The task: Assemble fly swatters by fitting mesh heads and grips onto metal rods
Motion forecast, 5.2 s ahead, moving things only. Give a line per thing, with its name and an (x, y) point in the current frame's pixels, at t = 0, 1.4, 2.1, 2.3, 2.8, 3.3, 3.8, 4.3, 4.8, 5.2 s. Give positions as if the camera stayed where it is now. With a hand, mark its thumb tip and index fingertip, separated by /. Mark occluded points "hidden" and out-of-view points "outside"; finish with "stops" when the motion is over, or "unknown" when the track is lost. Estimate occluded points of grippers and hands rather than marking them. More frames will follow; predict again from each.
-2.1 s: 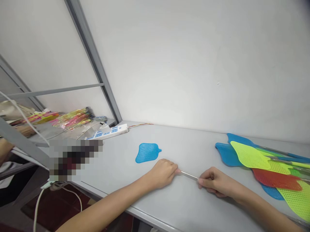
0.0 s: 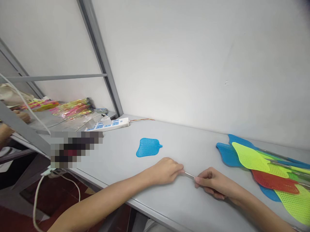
left hand: (184, 173)/(178, 176) (180, 170)/(175, 175) (182, 170)/(177, 172) (180, 165)/(175, 170) (183, 171)/(175, 177) (185, 173)/(177, 179) (181, 168)/(175, 173) (182, 169)/(175, 176) stops
right hand: (195, 178)/(198, 190) (195, 178)/(197, 189) (196, 174)/(195, 186) (197, 173)/(194, 184) (195, 178)/(194, 188) (195, 179)/(195, 189) (197, 174)/(194, 185) (195, 177)/(193, 187) (193, 178)/(193, 188) (192, 176)/(191, 186)

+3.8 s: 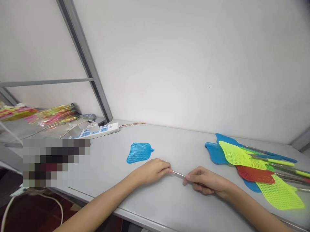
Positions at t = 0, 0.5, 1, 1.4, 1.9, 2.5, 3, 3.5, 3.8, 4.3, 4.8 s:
blue mesh swatter head: (140, 152) (140, 152) (140, 152) (140, 152) (143, 151) (153, 166) (153, 167) (157, 180) (154, 190) stops
metal rod: (183, 177) (183, 179) (181, 180) (181, 179) (182, 177) (183, 176) (184, 176) (183, 178) (188, 176) (190, 173) (191, 173)
left hand: (173, 171)/(167, 177) (173, 172)/(167, 180) (175, 173)/(168, 182) (175, 172)/(168, 181) (152, 149)/(147, 141) (166, 167)/(160, 156) (166, 171)/(163, 157) (180, 180)/(181, 178) (167, 164)/(170, 170) (165, 162)/(162, 167) (167, 164)/(163, 170)
right hand: (188, 176)/(186, 186) (186, 179)/(185, 189) (184, 180)/(185, 190) (183, 178)/(183, 188) (186, 176)/(184, 188) (186, 176)/(184, 183) (188, 177)/(185, 184) (186, 178)/(185, 189) (190, 175)/(189, 187) (196, 172)/(200, 184) (195, 174)/(203, 187)

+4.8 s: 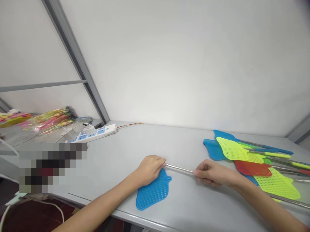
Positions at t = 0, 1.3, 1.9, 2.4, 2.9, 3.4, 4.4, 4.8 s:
metal rod: (190, 171) (189, 169) (187, 175) (186, 176) (186, 179) (184, 181) (182, 178) (185, 173)
left hand: (165, 164)/(162, 170) (167, 160)/(166, 161) (169, 168)/(168, 169) (168, 168)/(164, 172) (169, 173)/(164, 178) (172, 177)/(168, 182) (174, 175)/(172, 175) (172, 171)/(173, 170)
right hand: (193, 172)/(201, 185) (195, 174)/(195, 181) (192, 178)/(195, 189) (189, 175)/(196, 190) (188, 180)/(195, 194) (186, 183)/(194, 195) (186, 178)/(188, 193) (188, 173)/(192, 187)

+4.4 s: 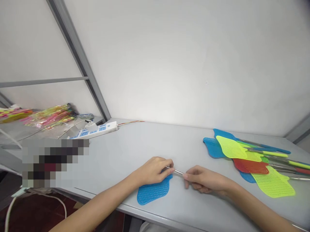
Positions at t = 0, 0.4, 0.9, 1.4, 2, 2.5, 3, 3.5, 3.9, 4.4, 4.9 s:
metal rod: (182, 173) (185, 169) (183, 176) (182, 178) (182, 180) (182, 176) (183, 173) (183, 177) (184, 177) (183, 177) (183, 181)
left hand: (174, 171)/(172, 171) (172, 167)/(173, 166) (172, 173)/(170, 173) (172, 176)/(167, 181) (175, 179)/(170, 183) (175, 175)/(174, 177) (171, 169)/(165, 173) (172, 175)/(168, 178) (173, 174)/(169, 178) (174, 175)/(171, 179) (176, 181)/(173, 185)
right hand: (185, 174)/(187, 188) (188, 169)/(191, 182) (186, 172)/(194, 188) (185, 176)/(193, 190) (184, 177)/(192, 192) (184, 173)/(190, 190) (187, 172)/(192, 186) (187, 178)/(193, 192) (187, 178)/(193, 192) (186, 178)/(193, 192) (185, 181)/(192, 195)

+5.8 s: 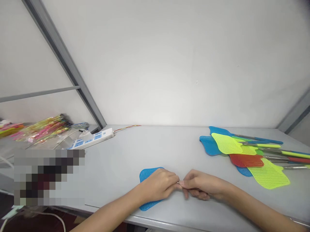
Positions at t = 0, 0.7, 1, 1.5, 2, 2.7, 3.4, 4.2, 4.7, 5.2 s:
metal rod: (180, 183) (184, 168) (185, 166) (191, 163) (188, 169) (188, 171) (184, 172) (182, 173) stops
left hand: (180, 186)/(175, 190) (165, 156)/(167, 164) (162, 152)/(163, 161) (160, 151)/(161, 158) (162, 160)/(159, 166) (165, 164)/(160, 172) (169, 164)/(164, 170) (169, 167)/(167, 172) (170, 170)/(168, 175) (171, 169)/(169, 175)
right hand: (182, 183)/(186, 198) (187, 168)/(188, 184) (189, 165)/(189, 178) (197, 164)/(200, 174) (192, 168)/(198, 177) (190, 172)/(197, 183) (186, 171)/(191, 184) (184, 172)/(190, 186) (182, 174)/(188, 187) (182, 172)/(186, 186)

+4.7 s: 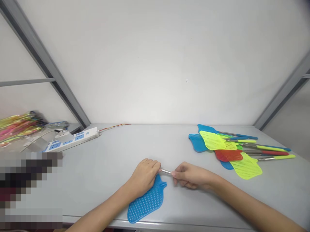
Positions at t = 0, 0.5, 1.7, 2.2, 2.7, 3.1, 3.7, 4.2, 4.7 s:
left hand: (159, 169)/(158, 174) (160, 169)/(158, 174) (160, 172)/(158, 176) (162, 174)/(161, 179) (163, 170)/(159, 175) (160, 166)/(161, 167) (158, 169)/(154, 174) (155, 171)/(155, 176) (158, 174)/(158, 179)
right hand: (171, 173)/(176, 185) (171, 171)/(175, 184) (174, 174)/(180, 184) (173, 175)/(181, 186) (172, 171)/(177, 183) (175, 167)/(179, 180) (176, 171)/(180, 184) (173, 174)/(177, 186) (172, 175)/(178, 187)

